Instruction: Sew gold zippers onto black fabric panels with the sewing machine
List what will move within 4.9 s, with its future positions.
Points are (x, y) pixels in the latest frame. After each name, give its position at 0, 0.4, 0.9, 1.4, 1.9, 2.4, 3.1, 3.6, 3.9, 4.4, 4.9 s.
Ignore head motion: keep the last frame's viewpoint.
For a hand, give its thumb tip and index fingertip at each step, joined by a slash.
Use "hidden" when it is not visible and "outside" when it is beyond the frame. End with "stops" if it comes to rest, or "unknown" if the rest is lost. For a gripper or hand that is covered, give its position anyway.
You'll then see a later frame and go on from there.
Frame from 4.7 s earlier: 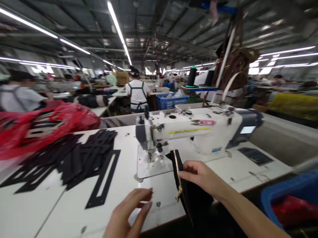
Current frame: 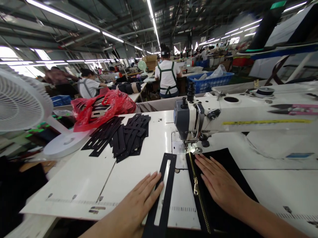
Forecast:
black fabric panel with gold zipper: (219, 190) (218, 186) (221, 180) (219, 177) (221, 177) (223, 179) (218, 161) (216, 158) (218, 159) (217, 158) (217, 163)
black slotted zipper frame strip: (163, 192) (169, 187) (196, 184) (193, 181) (193, 181) (195, 180) (194, 167) (193, 165) (195, 165) (194, 164) (195, 169)
left hand: (149, 221)/(166, 186) (163, 171)/(172, 164) (189, 169)/(192, 162) (189, 169)/(191, 163) (188, 170)/(191, 164) (189, 169)/(191, 163) (192, 158)/(192, 157) (188, 157)/(191, 154) stops
right hand: (203, 175)/(194, 161) (201, 176)/(193, 160) (202, 177)/(193, 160) (197, 176)/(188, 159) (196, 176)/(188, 159) (201, 177)/(191, 159) (201, 170)/(190, 155) (202, 167)/(190, 151) stops

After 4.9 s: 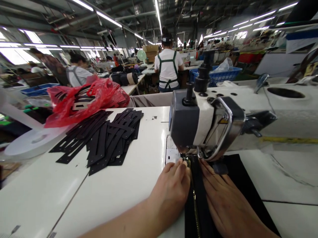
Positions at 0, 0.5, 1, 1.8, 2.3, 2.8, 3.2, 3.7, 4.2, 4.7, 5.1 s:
black fabric panel with gold zipper: (231, 192) (228, 191) (232, 192) (227, 182) (228, 183) (224, 187) (230, 187) (232, 181) (229, 167) (229, 165) (226, 161)
black slotted zipper frame strip: (198, 197) (196, 197) (197, 197) (196, 182) (197, 185) (198, 184) (196, 184) (197, 180) (195, 168) (194, 166) (194, 161)
left hand: (189, 177)/(193, 170) (188, 173)/(191, 168) (190, 183)/(193, 179) (183, 171)/(190, 166) (187, 178)/(191, 175) (190, 178)/(194, 172) (188, 196)/(194, 188) (191, 190)/(193, 186) (190, 172)/(191, 169) (189, 174)/(189, 174) (187, 166)/(186, 167)
right hand: (206, 191)/(193, 168) (204, 183)/(192, 164) (207, 192)/(194, 171) (199, 177)/(191, 164) (199, 159)/(196, 166) (199, 157)/(200, 164) (209, 189)/(197, 177) (212, 196)/(195, 181) (209, 174)/(193, 168) (210, 173)/(193, 169) (204, 167)/(193, 164)

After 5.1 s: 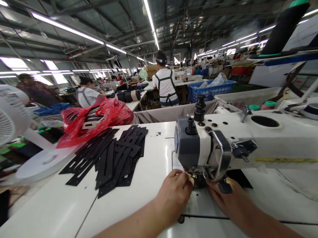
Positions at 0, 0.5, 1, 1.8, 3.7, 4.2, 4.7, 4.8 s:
black fabric panel with gold zipper: (231, 177) (230, 175) (230, 174) (230, 174) (244, 211) (240, 216) (237, 228) (237, 231)
black slotted zipper frame strip: (200, 178) (199, 177) (198, 177) (198, 178) (238, 198) (226, 188) (224, 188) (229, 185)
left hand: (194, 184)/(193, 185) (192, 183)/(193, 185) (191, 182)/(192, 184) (190, 182)/(191, 184) outside outside/(241, 232) (193, 194)/(197, 188) (190, 189)/(194, 187)

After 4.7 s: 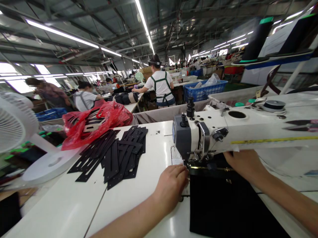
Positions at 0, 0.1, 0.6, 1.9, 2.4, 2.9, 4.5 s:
black slotted zipper frame strip: (214, 171) (218, 169) (220, 169) (223, 166) (222, 164) (220, 162) (215, 183)
left hand: (190, 178)/(193, 174) (187, 175)/(191, 174) (185, 176)/(192, 176) (192, 175)/(191, 174) (189, 173)/(189, 173) (188, 172)/(189, 173) (207, 203)/(216, 197)
right hand: (217, 149)/(214, 155) (214, 168)/(211, 172) (203, 183)/(198, 183) (199, 176)/(191, 168) (199, 174)/(191, 167) (198, 172)/(190, 165) (234, 192)/(218, 183)

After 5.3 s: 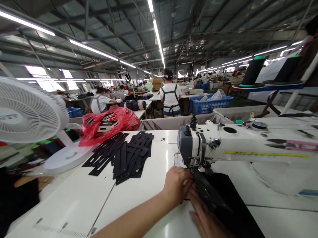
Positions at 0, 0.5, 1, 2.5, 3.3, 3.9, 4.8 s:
black fabric panel with gold zipper: (224, 205) (215, 206) (217, 211) (219, 206) (221, 204) (222, 205) (216, 190)
black slotted zipper frame strip: (209, 195) (194, 205) (195, 209) (200, 206) (200, 205) (201, 208) (197, 189)
left hand: (190, 179)/(193, 180) (186, 190)/(189, 191) (187, 191)/(187, 192) (194, 189)/(196, 188) (190, 205)/(195, 189) (193, 200)/(198, 195) (196, 227)/(197, 210)

